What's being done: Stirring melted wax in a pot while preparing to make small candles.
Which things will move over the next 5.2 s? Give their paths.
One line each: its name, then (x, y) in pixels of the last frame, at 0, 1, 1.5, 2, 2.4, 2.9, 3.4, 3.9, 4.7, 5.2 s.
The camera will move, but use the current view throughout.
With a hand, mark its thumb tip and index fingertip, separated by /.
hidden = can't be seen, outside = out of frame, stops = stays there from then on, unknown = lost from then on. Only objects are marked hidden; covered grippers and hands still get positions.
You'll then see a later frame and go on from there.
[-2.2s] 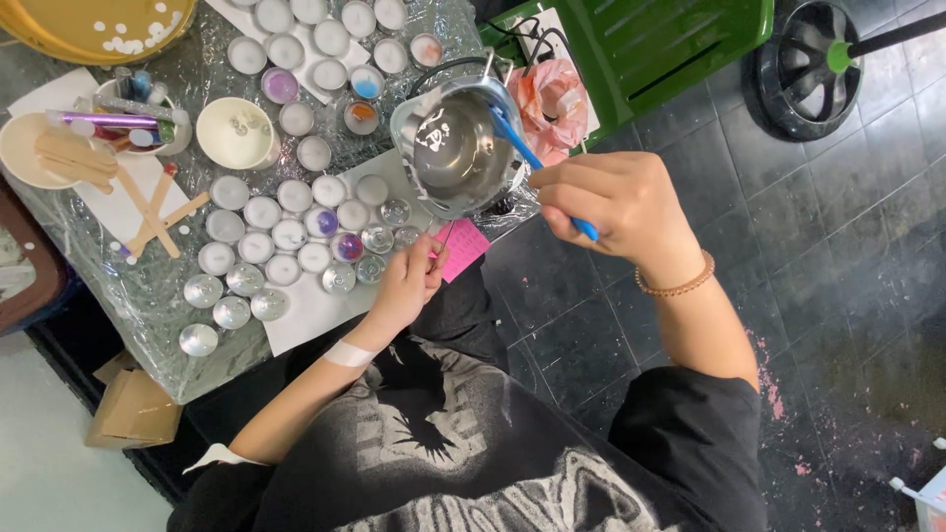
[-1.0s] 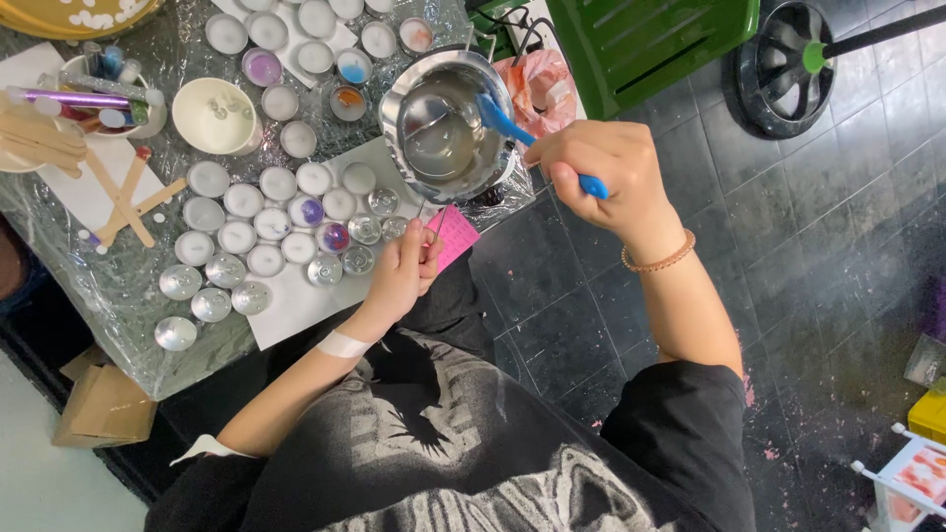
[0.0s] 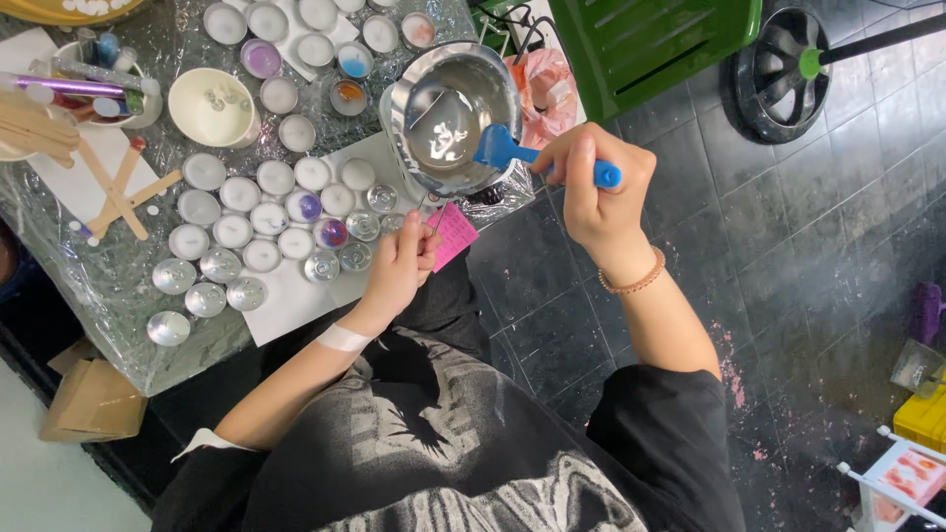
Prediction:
blue silicone spatula: (541, 158) (484, 192) (495, 174) (490, 190) (499, 168) (488, 173) (491, 185) (516, 171) (516, 182) (536, 213)
steel melting pot with wire handle: (454, 120) (443, 119) (445, 120) (451, 127) (453, 126) (454, 128) (457, 128) (460, 132) (458, 132) (470, 139)
right hand: (574, 135)/(551, 172) (544, 190)/(517, 204) (535, 179)/(529, 175) (541, 176)/(521, 199) (521, 174)/(512, 179) (514, 187)/(504, 190) (540, 182)/(525, 199) (547, 195)/(541, 184) (540, 216)/(534, 214) (573, 242)/(558, 247)

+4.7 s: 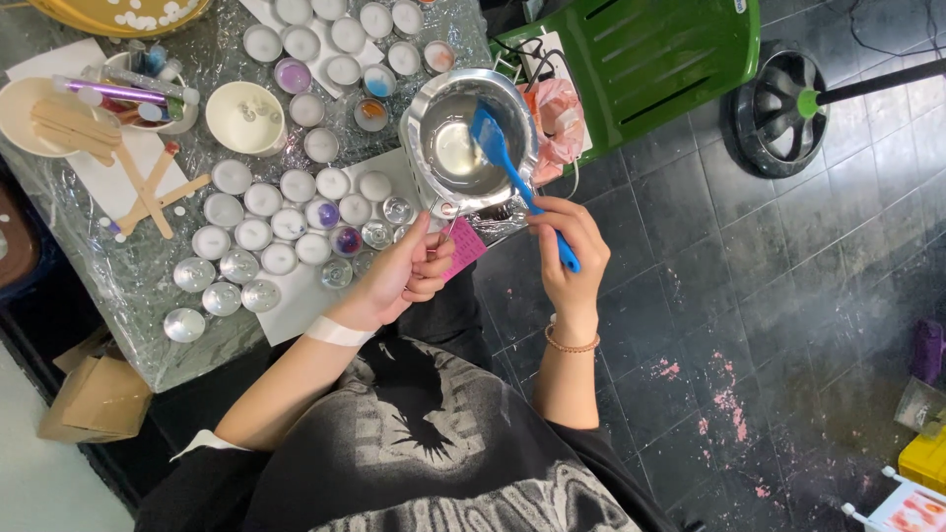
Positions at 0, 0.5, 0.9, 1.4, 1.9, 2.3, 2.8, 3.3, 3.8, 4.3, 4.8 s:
blue silicone spatula: (522, 186) (540, 215) (550, 223) (567, 227) (547, 225) (528, 227) (536, 259) (575, 237) (566, 243) (557, 242) (554, 248)
right hand: (543, 219)/(538, 217) (574, 244)/(560, 249) (592, 249)/(577, 255) (611, 257)/(594, 263) (581, 241)/(566, 251) (567, 249)/(552, 255) (581, 321)/(563, 297) (694, 271)/(628, 253) (677, 281)/(616, 257) (643, 303)/(601, 267) (652, 301)/(599, 262)

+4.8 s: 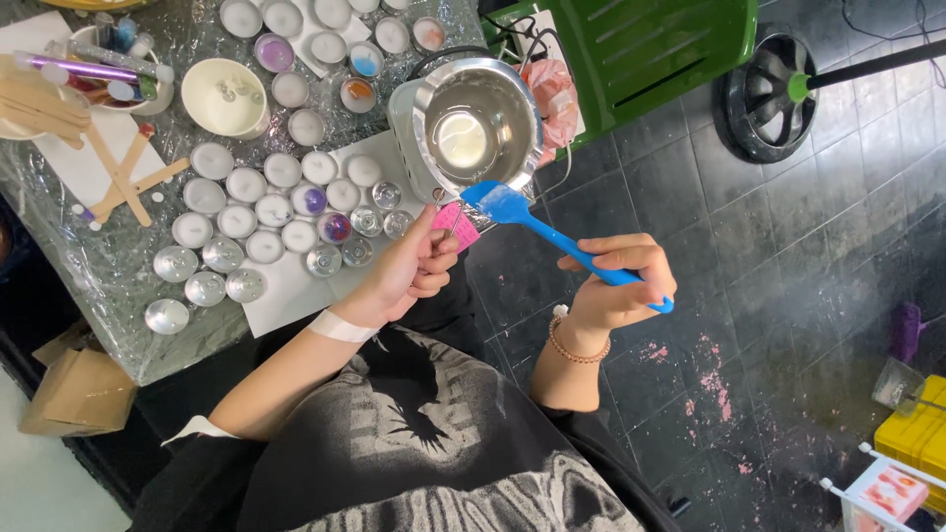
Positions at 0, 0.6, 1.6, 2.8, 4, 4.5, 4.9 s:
blue silicone spatula: (560, 242) (558, 241) (558, 250) (549, 216) (514, 180) (542, 169) (528, 155)
right hand: (662, 300)/(605, 257) (655, 302)/(599, 253) (627, 317)/(581, 266) (595, 240)/(572, 231) (564, 177)/(546, 189) (580, 164)/(564, 176) (554, 168)/(547, 170)

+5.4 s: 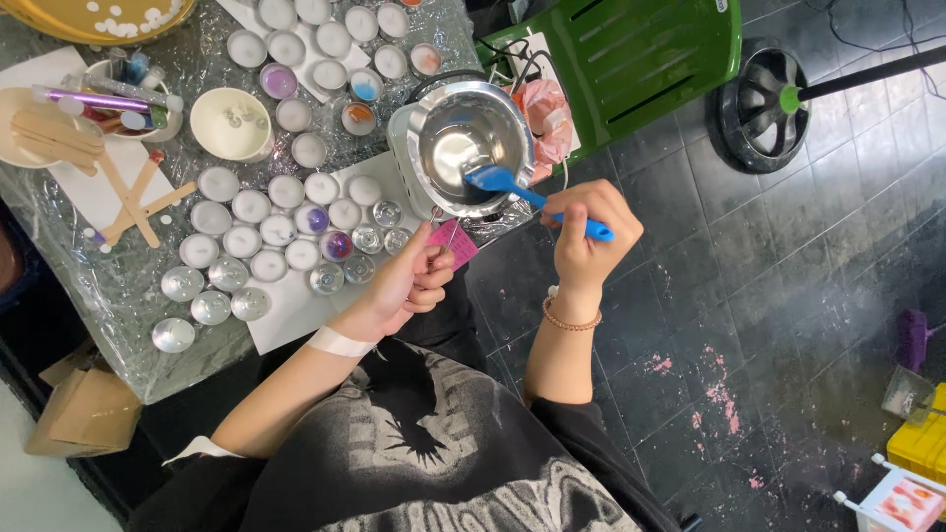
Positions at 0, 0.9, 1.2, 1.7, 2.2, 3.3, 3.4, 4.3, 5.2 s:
blue silicone spatula: (537, 199) (521, 168) (514, 170) (514, 172) (495, 179) (537, 197) (519, 208) (537, 199) (534, 205)
steel melting pot with wire handle: (470, 148) (472, 147) (472, 148) (471, 147) (471, 148) (472, 144) (469, 145) (478, 133) (502, 119)
left hand: (423, 222)/(430, 267) (424, 220)/(430, 265) (424, 220)/(431, 265) (425, 220)/(431, 265) (424, 220)/(430, 266) (422, 219)/(431, 262) (424, 219)/(432, 262) (429, 216)/(463, 232) (437, 197)/(467, 217)
right hand: (574, 194)/(555, 201) (530, 180)/(535, 182) (520, 184)/(526, 185) (528, 217)/(527, 193) (510, 219)/(509, 197) (594, 187)/(564, 192) (580, 201)/(550, 203) (553, 251)/(550, 245) (524, 260)/(533, 254)

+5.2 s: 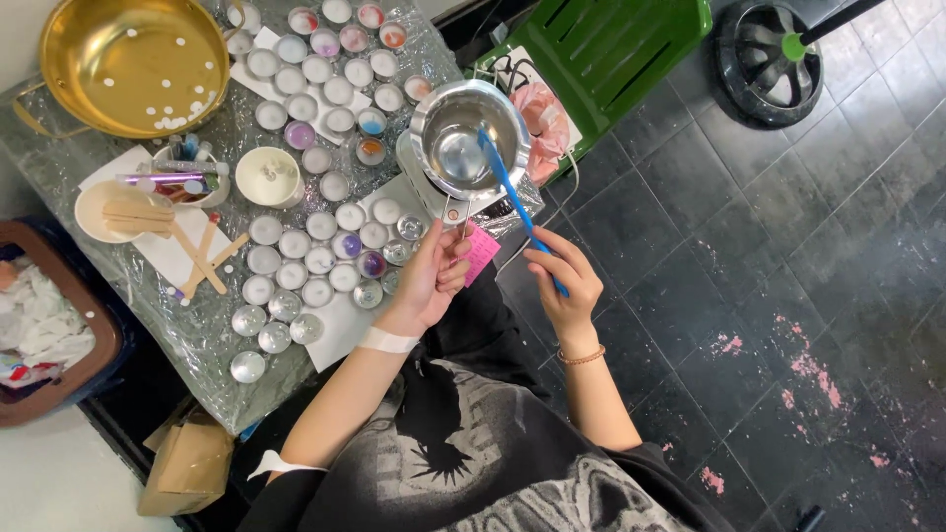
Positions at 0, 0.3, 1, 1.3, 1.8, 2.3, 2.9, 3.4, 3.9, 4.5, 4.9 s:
blue silicone spatula: (517, 205) (517, 204) (537, 194) (538, 189) (520, 202) (537, 191) (538, 191) (484, 190) (435, 150) (288, 258) (190, 324)
steel melting pot with wire handle: (470, 140) (472, 140) (470, 142) (472, 142) (475, 140) (472, 139) (459, 100) stops
left hand: (437, 222)/(469, 234) (437, 221)/(471, 234) (437, 223)/(470, 235) (439, 223)/(473, 234) (443, 222)/(474, 234) (444, 222)/(480, 235) (456, 271)/(439, 235) (478, 246)/(475, 225) (433, 178)/(434, 179) (285, 297)/(282, 289) (202, 358)/(196, 357)
right hand: (523, 257)/(528, 249) (535, 251)/(535, 246) (583, 222)/(574, 224) (591, 217)/(577, 222) (546, 247)/(556, 241) (587, 225)/(574, 223) (574, 232)/(567, 235) (471, 253)/(495, 234) (483, 233)/(495, 212) (500, 175)/(525, 169) (496, 176)/(518, 165)

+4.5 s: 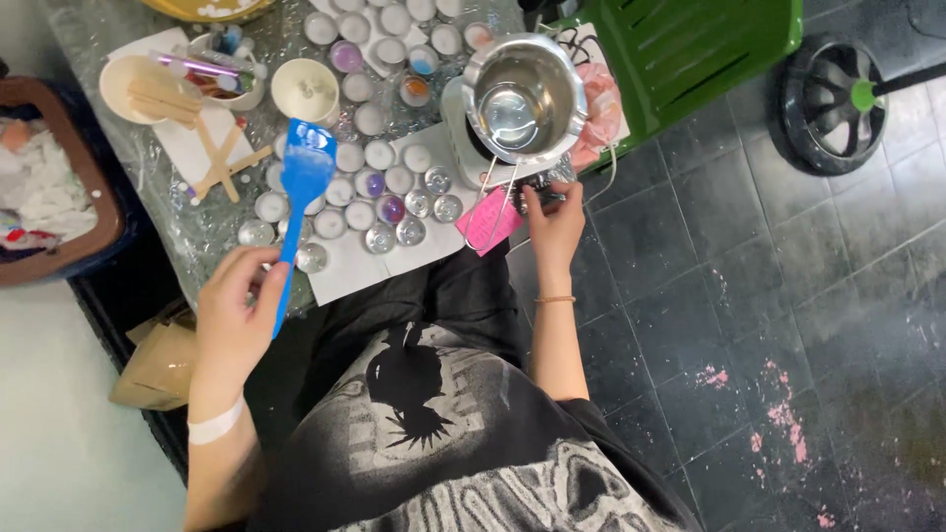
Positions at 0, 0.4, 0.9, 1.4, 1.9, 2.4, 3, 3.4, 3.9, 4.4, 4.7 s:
blue silicone spatula: (294, 226) (171, 265) (159, 295) (163, 285) (170, 272) (149, 251) (506, 221) (615, 164) (530, 92) (536, 135) (535, 110)
steel melting pot with wire handle: (525, 99) (525, 99) (525, 99) (525, 99) (525, 99) (525, 99) (525, 99) (497, 135) (491, 147) stops
left hand: (282, 266)/(280, 257) (177, 304)/(170, 300) (164, 323)/(160, 322) (170, 308)/(165, 310) (175, 295)/(172, 295) (172, 289)/(173, 286) (484, 256)/(483, 255) (460, 231)/(444, 235) (459, 233)/(483, 265) (453, 229)/(471, 268) (451, 227)/(469, 268)
right hand: (525, 189)/(552, 190) (521, 189)/(546, 183) (542, 177)/(547, 178) (524, 185)/(539, 179) (529, 188)/(540, 183) (541, 207)/(556, 198) (455, 300)/(459, 298) (673, 212)/(667, 195) (565, 77)/(567, 85) (575, 129)/(565, 138) (571, 101)/(568, 104)

